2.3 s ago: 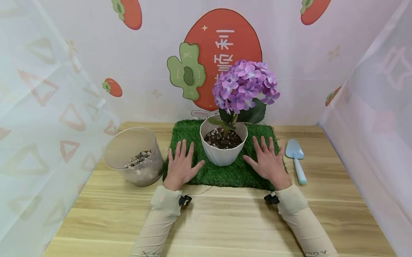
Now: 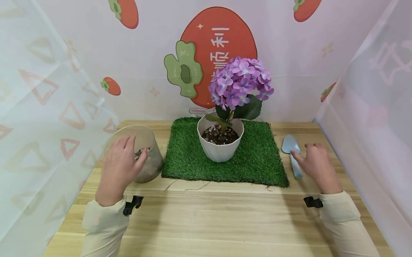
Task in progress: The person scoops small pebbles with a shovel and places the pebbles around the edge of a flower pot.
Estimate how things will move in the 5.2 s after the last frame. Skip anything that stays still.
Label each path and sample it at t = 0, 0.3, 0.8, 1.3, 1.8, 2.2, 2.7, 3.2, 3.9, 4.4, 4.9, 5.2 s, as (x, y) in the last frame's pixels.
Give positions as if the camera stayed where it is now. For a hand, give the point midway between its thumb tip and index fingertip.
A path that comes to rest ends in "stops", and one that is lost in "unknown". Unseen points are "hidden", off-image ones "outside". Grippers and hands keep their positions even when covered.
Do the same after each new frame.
translucent plastic pot of pebbles: (136, 152) (136, 152) (136, 152) (135, 152) (134, 152) (135, 152) (134, 150) (140, 143) (174, 152) (181, 157) stops
small light blue shovel: (293, 153) (293, 153) (293, 153) (292, 153) (294, 152) (295, 150) (295, 149) (295, 145) (293, 146) (287, 146) stops
left hand: (136, 144) (135, 149) (145, 157) (146, 161) (146, 161) (145, 162) (144, 154) (151, 154) (179, 168) (186, 175) (183, 167) (163, 146)
right hand: (297, 152) (296, 156) (293, 165) (292, 168) (296, 161) (298, 155) (298, 153) (301, 149) (299, 149) (297, 148) stops

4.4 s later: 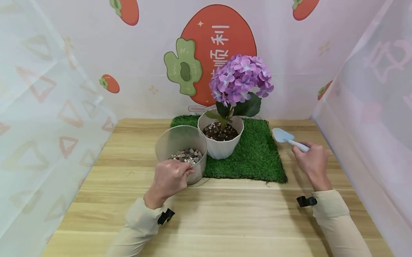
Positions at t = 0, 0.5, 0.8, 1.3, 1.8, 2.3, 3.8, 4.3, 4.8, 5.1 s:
small light blue shovel: (290, 140) (287, 137) (287, 137) (286, 135) (282, 134) (275, 133) (237, 129) (225, 132) (221, 128) (219, 126)
left hand: (188, 171) (184, 164) (164, 143) (150, 133) (161, 132) stops
right hand: (295, 144) (293, 141) (294, 141) (294, 140) (290, 138) (284, 136) (247, 129) (232, 132) (229, 126) (226, 123)

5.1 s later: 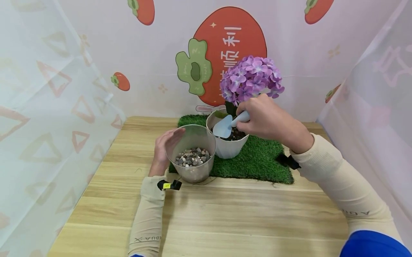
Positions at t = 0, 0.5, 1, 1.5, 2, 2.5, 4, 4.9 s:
small light blue shovel: (230, 125) (218, 129) (207, 139) (206, 144) (203, 148) (201, 151) (202, 151) (200, 155)
right hand: (237, 122) (225, 127) (213, 135) (210, 139) (205, 144) (202, 146) (201, 150) (198, 155)

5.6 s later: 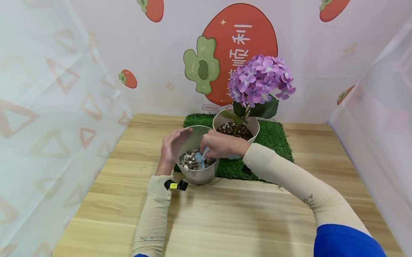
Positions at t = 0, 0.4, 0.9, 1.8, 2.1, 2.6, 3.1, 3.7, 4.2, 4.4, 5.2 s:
small light blue shovel: (202, 157) (199, 158) (201, 156) (203, 152) (203, 151) (207, 146) (212, 143) (224, 136) (237, 133) (241, 132) (241, 132)
scoopful of small pebbles: hidden hidden hidden (186, 156) (185, 153) (187, 148) (193, 144) (206, 136) (219, 130) (224, 130) (228, 130)
right hand: (199, 157) (196, 158) (199, 156) (205, 151) (207, 149) (211, 145) (218, 142) (232, 136) (243, 132) (247, 132) (244, 130)

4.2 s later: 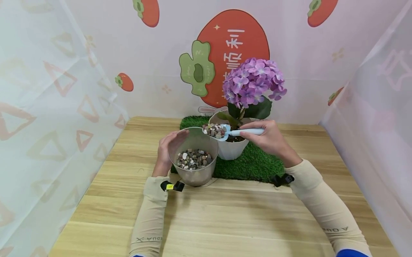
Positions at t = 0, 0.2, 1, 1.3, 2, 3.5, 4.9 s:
small light blue shovel: (232, 133) (236, 132) (236, 133) (233, 132) (236, 134) (240, 130) (218, 135)
scoopful of small pebbles: (214, 131) (219, 130) (223, 131) (223, 131) (222, 131) (222, 131) hidden
right hand: (238, 133) (242, 132) (239, 131) (235, 130) (238, 133) (244, 128) (222, 132)

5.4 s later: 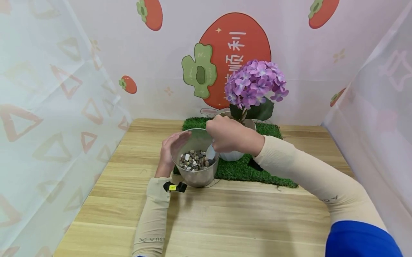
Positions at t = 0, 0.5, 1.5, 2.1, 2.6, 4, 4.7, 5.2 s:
small light blue shovel: (211, 150) (208, 152) (202, 155) (199, 159) (198, 158) (201, 155) (203, 151) (209, 146)
scoopful of small pebbles: hidden hidden hidden hidden hidden (184, 159) (183, 154) (191, 149)
right hand: (215, 140) (202, 148) (200, 155) (197, 158) (196, 156) (204, 153) (206, 150) (214, 145)

